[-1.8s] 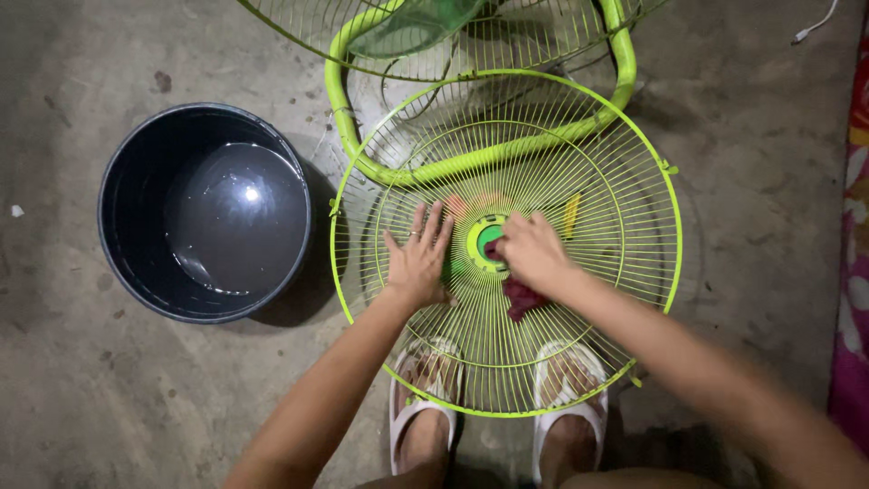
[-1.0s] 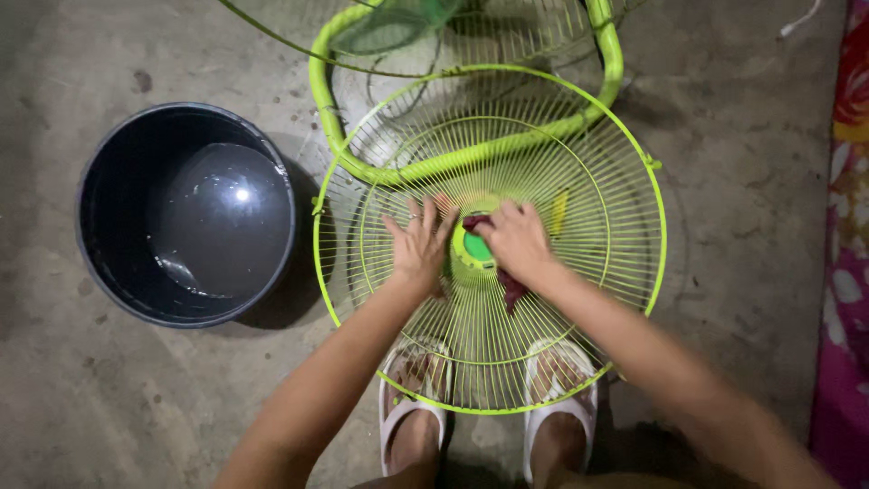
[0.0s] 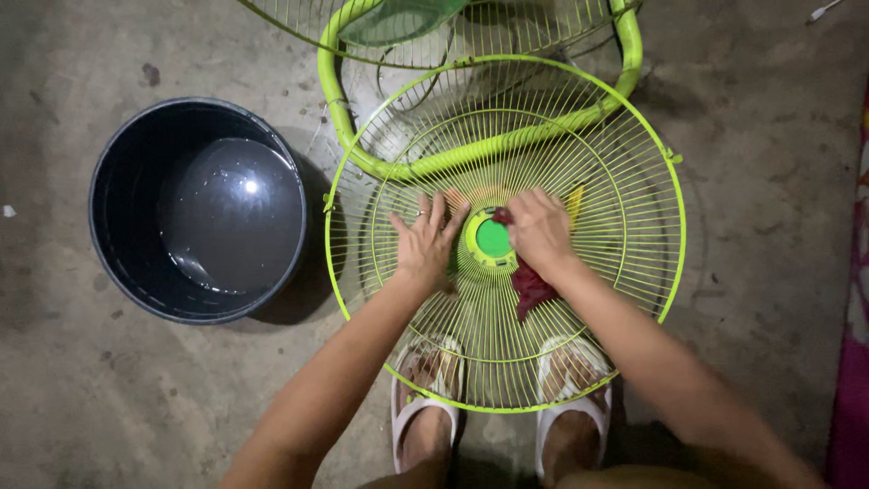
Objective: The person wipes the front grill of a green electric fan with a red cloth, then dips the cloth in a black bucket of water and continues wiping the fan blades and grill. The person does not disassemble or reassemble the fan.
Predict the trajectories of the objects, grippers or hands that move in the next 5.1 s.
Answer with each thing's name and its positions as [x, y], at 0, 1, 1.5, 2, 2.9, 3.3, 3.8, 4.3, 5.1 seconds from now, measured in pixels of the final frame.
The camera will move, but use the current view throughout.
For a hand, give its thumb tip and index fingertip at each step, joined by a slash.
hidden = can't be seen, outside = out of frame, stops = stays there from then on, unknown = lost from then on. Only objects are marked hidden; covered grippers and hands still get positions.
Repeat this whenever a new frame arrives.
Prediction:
dark red cloth: [528, 280] [528, 285] [527, 283] [534, 283] [529, 282] [521, 309] [518, 300] [516, 298] [517, 312]
right hand: [515, 220]/[514, 209] [507, 231]/[499, 218] [495, 228]/[487, 220] [525, 230]/[515, 224] [526, 241]/[520, 229] [497, 263]/[485, 255] [485, 257]/[480, 245] [487, 262]/[481, 246] [487, 263]/[483, 252]

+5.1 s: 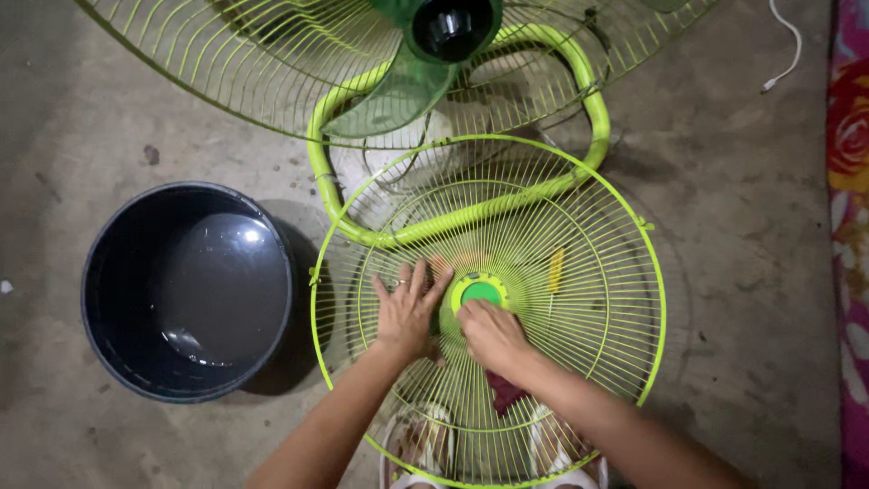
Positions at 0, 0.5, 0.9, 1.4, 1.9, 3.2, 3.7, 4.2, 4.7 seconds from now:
green wire front fan grill: [487, 306] [485, 306] [479, 306] [482, 307] [478, 307] [469, 290] [440, 206] [416, 146] [417, 127]
dark red cloth: [502, 380] [509, 369] [496, 369] [508, 354] [529, 375] [579, 275] hidden [592, 155] [356, 203]
left hand: [440, 365]/[448, 265] [441, 369]/[448, 269] [440, 369]/[447, 268] [439, 372]/[446, 271] [438, 371]/[443, 272] [510, 467]/[514, 454] [259, 231]/[280, 202] outside/[251, 7] outside
right hand: [468, 331]/[463, 320] [500, 336]/[484, 331] [490, 339]/[481, 330] [510, 320]/[503, 321] [535, 341]/[525, 328] [590, 255]/[601, 200] unknown

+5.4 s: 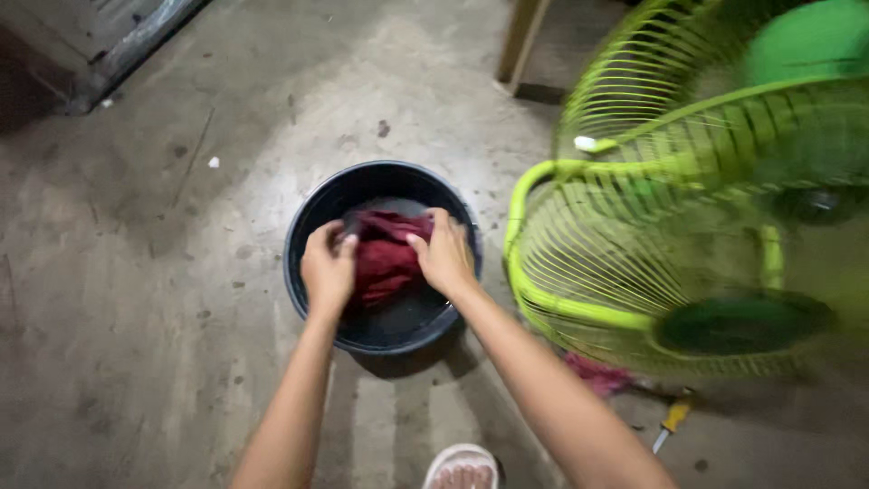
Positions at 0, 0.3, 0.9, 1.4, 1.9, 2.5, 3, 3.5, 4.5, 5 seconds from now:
dark red cloth: [384, 254] [415, 224] [374, 220] [408, 229] [377, 228] [419, 226] [397, 224] [404, 229] [388, 220] [395, 265]
left hand: [350, 238]/[337, 224] [421, 246]/[398, 215] [362, 213]/[384, 219] [396, 225]/[387, 233] [375, 215]/[390, 222] [393, 221]/[388, 220] [386, 218]/[401, 224] [386, 210]/[404, 222] [409, 185]/[403, 197] [388, 216]/[383, 225]
right hand: [409, 237]/[427, 207] [419, 242]/[430, 199] [356, 200]/[370, 221] [415, 231]/[433, 194] [366, 211]/[380, 225] [435, 219]/[449, 201] [410, 188]/[408, 204] [414, 229]/[400, 219] [375, 241]/[373, 231] [401, 279]/[405, 259]

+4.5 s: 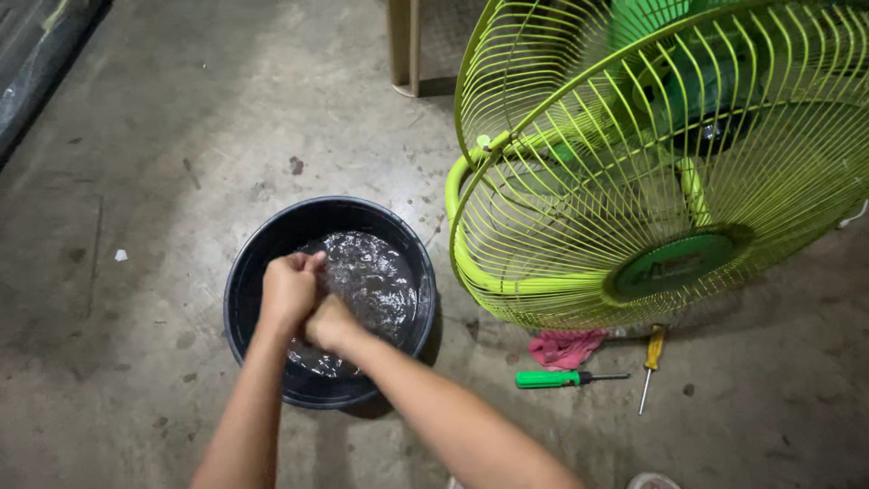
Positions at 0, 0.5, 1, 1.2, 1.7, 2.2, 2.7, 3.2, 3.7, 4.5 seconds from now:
green wire front fan grill: [665, 177] [665, 177] [665, 177] [665, 177] [665, 177] [663, 204] [688, 227] [663, 208] [659, 221] [642, 220]
dark red cloth: [312, 296] [338, 338] [322, 327] [316, 318] [357, 302] [788, 246] outside [844, 259] outside [868, 108]
left hand: [320, 255]/[319, 268] [311, 293]/[309, 303] [296, 282]/[292, 301] [301, 258]/[317, 286] [326, 323]/[304, 319] outside outside/[782, 83] [816, 51]/[708, 100] outside/[824, 58] [848, 25]/[786, 38]
right hand: [307, 322]/[301, 313] [350, 349]/[347, 325] [328, 337]/[323, 318] [316, 361]/[332, 305] [343, 339]/[359, 297] [818, 239]/[763, 185] outside [790, 322]/outside outside outside

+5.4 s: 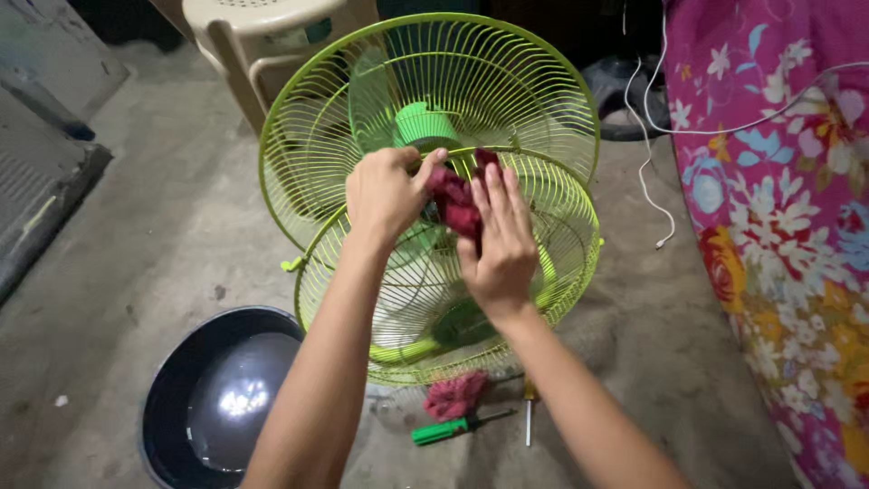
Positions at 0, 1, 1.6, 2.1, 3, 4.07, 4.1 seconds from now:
green wire front fan grill: [445, 272] [424, 271] [432, 274] [437, 273] [430, 277] [455, 284] [456, 283]
dark red cloth: [462, 197] [451, 279] [475, 217] [503, 97] [503, 156] [496, 177] [494, 183]
left hand: [444, 152]/[417, 156] [459, 112]/[432, 166] [445, 124]/[435, 164] [459, 155]/[451, 153] [446, 153]/[443, 150] [489, 173]/[464, 186] [485, 170]/[455, 192]
right hand: [465, 229]/[480, 183] [448, 301]/[448, 263] [474, 252]/[472, 213] [503, 140]/[515, 96] [486, 179]/[496, 140] [513, 75]/[516, 78] [516, 80]/[520, 84]

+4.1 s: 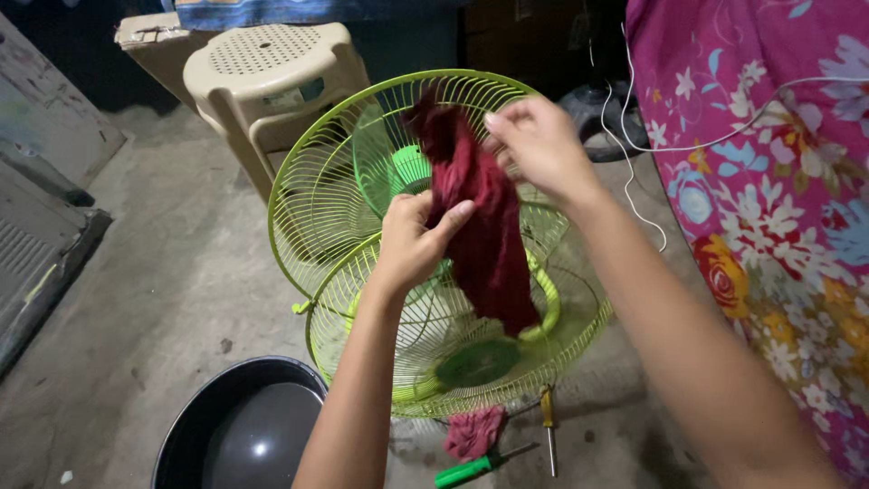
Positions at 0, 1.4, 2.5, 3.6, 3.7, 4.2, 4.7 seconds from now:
dark red cloth: [482, 217] [580, 187] [521, 215] [508, 275] [501, 310] [510, 224] [532, 246]
left hand: [471, 207]/[445, 229] [456, 200]/[448, 200] [449, 197]/[433, 202] [455, 197]/[438, 201] [454, 199]/[436, 208] [444, 198]/[426, 204] [408, 228]/[405, 247]
right hand: [491, 123]/[496, 126] [627, 153]/[632, 148] [502, 243]/[514, 207] [489, 307]/[496, 275] [479, 334]/[489, 301] [500, 259]/[505, 229] [522, 228]/[534, 179]

